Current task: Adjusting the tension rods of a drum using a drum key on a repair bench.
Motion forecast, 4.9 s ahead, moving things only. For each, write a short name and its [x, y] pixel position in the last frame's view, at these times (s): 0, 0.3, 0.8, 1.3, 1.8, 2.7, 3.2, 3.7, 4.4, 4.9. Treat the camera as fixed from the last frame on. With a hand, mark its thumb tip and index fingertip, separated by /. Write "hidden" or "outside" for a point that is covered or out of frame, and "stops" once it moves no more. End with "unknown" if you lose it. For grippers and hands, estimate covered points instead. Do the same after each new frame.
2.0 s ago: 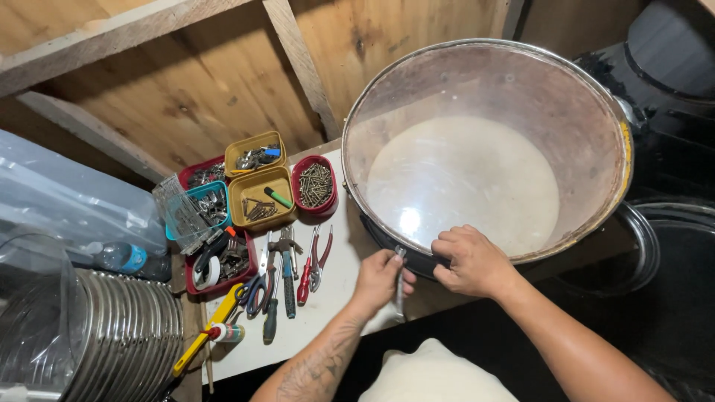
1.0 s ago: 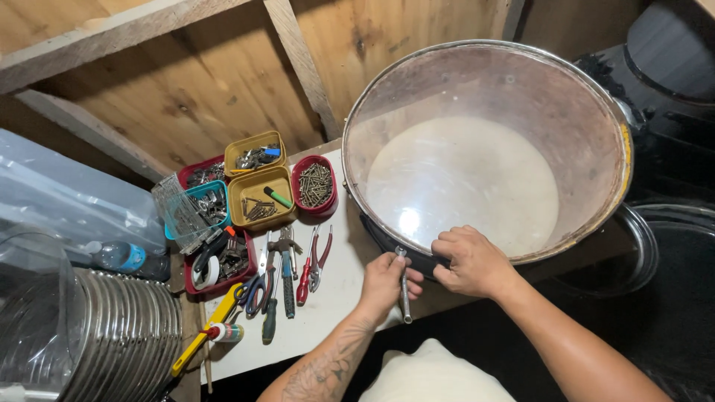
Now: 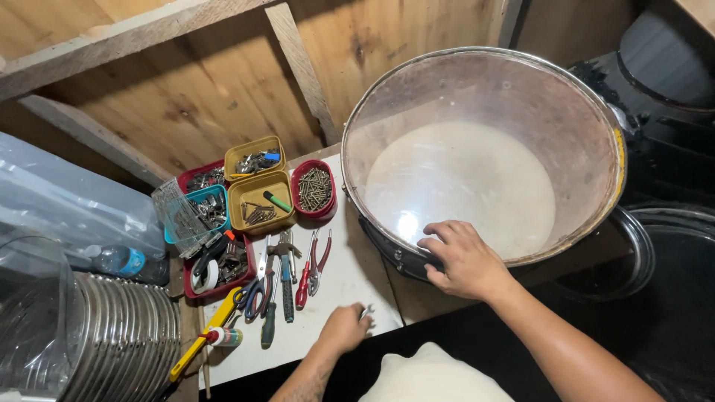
small silver wrench: [364, 314] [368, 344] [387, 327] [394, 285] [389, 258] [387, 256] [404, 287] [388, 255] [387, 255] [403, 288]
left hand: [369, 317]/[364, 320] [374, 351]/[366, 349] [389, 328]/[392, 327] [396, 265]/[398, 263] [393, 258]/[398, 261] [396, 256]/[386, 264] [399, 261]/[407, 265] [396, 259]/[390, 260] [394, 257]/[384, 262] [398, 260]/[408, 264]

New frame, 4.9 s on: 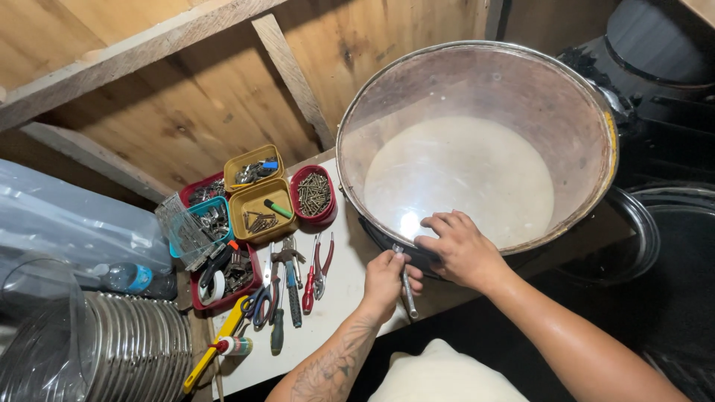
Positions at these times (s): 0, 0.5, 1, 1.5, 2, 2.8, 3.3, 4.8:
large black drum with clear head: [476, 154] [476, 155] [476, 155] [475, 154] [488, 147] [504, 119] [498, 115] [462, 148]
small silver wrench: [406, 284] [388, 254] [387, 254] [384, 254] [374, 272] [396, 274] [404, 280] [394, 275]
left hand: [399, 256]/[409, 260] [392, 252]/[392, 257] [395, 253]/[389, 264] [389, 252]/[392, 252] [378, 274]/[380, 278] [390, 259]/[396, 267] [390, 256]/[399, 264] [390, 247]/[398, 252]
right hand: [434, 267]/[423, 244] [435, 266]/[423, 245] [434, 267]/[424, 246] [434, 266]/[423, 244] [488, 206]/[487, 194] [526, 203]/[517, 201] [524, 202]/[516, 201] [413, 251]/[424, 243]

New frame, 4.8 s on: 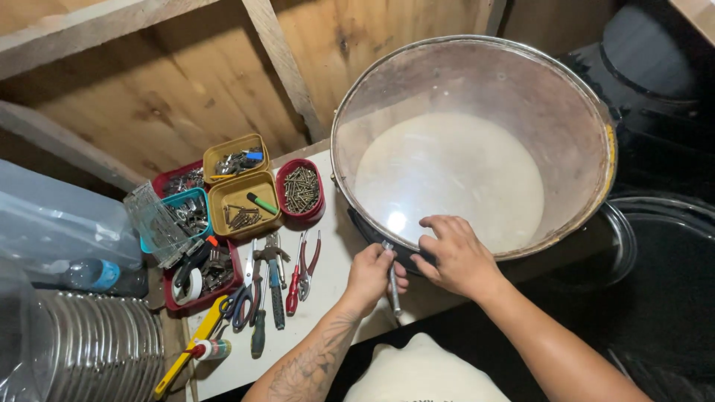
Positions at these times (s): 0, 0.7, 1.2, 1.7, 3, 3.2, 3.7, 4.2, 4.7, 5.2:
large black drum with clear head: [473, 153] [477, 155] [476, 158] [477, 158] [532, 120] [531, 120] [513, 133] [474, 153] [465, 167] [465, 176]
small silver wrench: [392, 281] [379, 254] [381, 256] [385, 276] [385, 275] [383, 275] [376, 257] [366, 268] [338, 330] [341, 325]
left hand: [389, 252]/[397, 257] [384, 255]/[385, 258] [388, 256]/[383, 268] [392, 259]/[398, 265] [394, 257]/[403, 264] [391, 257]/[401, 263] [389, 255]/[376, 268] [373, 273]/[370, 265] [341, 337]/[340, 335] [339, 333]/[338, 326]
right hand: [416, 258]/[428, 250] [424, 266]/[432, 255] [428, 269]/[428, 257] [425, 270]/[436, 260] [474, 274]/[499, 272] [473, 277]/[498, 273] [463, 259]/[476, 267] [434, 253]/[440, 255] [413, 293]/[421, 257] [478, 302]/[472, 281]

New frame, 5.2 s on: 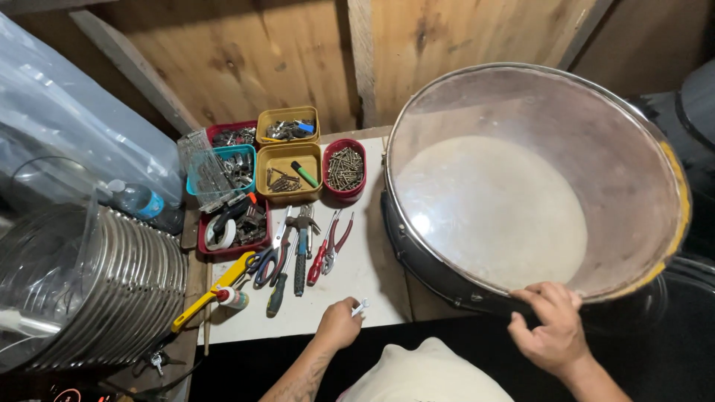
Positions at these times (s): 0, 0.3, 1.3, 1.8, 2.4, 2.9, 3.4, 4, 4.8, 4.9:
large black drum with clear head: [536, 189] [531, 177] [479, 185] [427, 210] [427, 210] [427, 210] [427, 210] [505, 172] [549, 169] [550, 169]
small silver wrench: [359, 309] [369, 301] [348, 263] [348, 263] [348, 263] [348, 263] [348, 263] [348, 263] [346, 267] [360, 271]
left hand: [359, 315]/[358, 309] [368, 308]/[370, 304] outside outside outside outside outside [355, 290]/[351, 283] [344, 276]/[343, 273] [354, 278]/[355, 277]
right hand: [515, 315]/[514, 293] [548, 281]/[549, 281] [479, 256]/[482, 233] [444, 239]/[453, 197] [445, 240]/[451, 198] [443, 237]/[451, 198] [450, 234]/[443, 227] [470, 221]/[474, 205] [531, 227]/[537, 219] [530, 227]/[537, 220]

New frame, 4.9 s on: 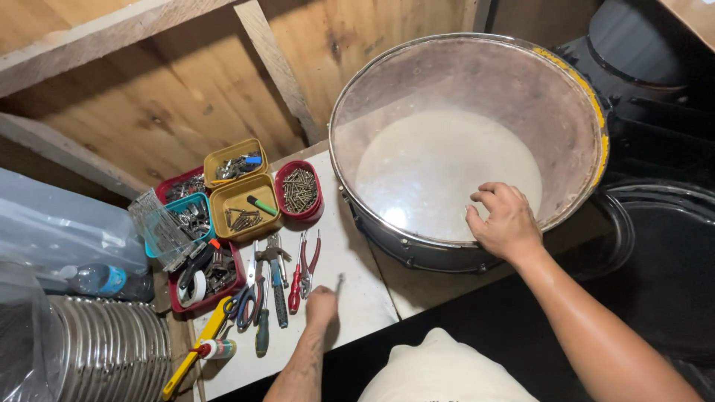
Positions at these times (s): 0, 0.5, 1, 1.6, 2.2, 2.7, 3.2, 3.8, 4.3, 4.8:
small silver wrench: [338, 287] [396, 269] [409, 277] [392, 255] [411, 277] [436, 259] [391, 249] [414, 275] [434, 262] [392, 244]
left hand: [330, 297]/[332, 296] [398, 256]/[399, 258] [407, 261]/[410, 261] [395, 256]/[402, 250] [408, 257]/[412, 257] [417, 244]/[422, 245] [400, 250]/[395, 257] [410, 253]/[413, 252] [416, 245]/[421, 245] [400, 248]/[387, 254]
right hand: [468, 208]/[473, 199] [464, 210]/[469, 200] [432, 220]/[435, 210] [433, 223]/[436, 213] [432, 223]/[433, 212] [433, 222]/[436, 212] [434, 226]/[433, 214] stops

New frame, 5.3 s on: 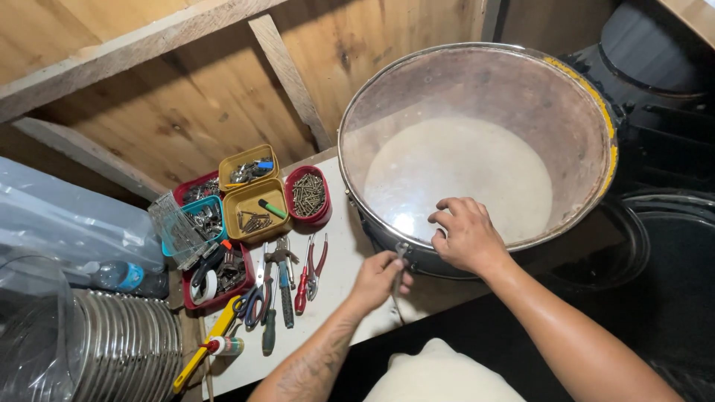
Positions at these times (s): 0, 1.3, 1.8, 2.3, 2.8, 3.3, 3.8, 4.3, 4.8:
small silver wrench: [398, 280] [391, 249] [430, 276] [396, 254] [385, 249] [347, 362] [341, 325] [375, 270] [403, 272]
left hand: [401, 262]/[407, 262] [393, 254]/[391, 256] [417, 258]/[424, 258] [405, 256]/[401, 264] [388, 262]/[377, 257] [354, 365]/[347, 371] [340, 324]/[346, 334] [376, 265]/[380, 269] [393, 254]/[395, 255]
right hand: [439, 234]/[436, 225] [442, 236]/[437, 227] [442, 236]/[437, 227] [442, 237]/[437, 228] [442, 233]/[439, 228] [424, 276]/[431, 246] [467, 301]/[463, 272] [470, 254]/[477, 250] [415, 256]/[416, 244]

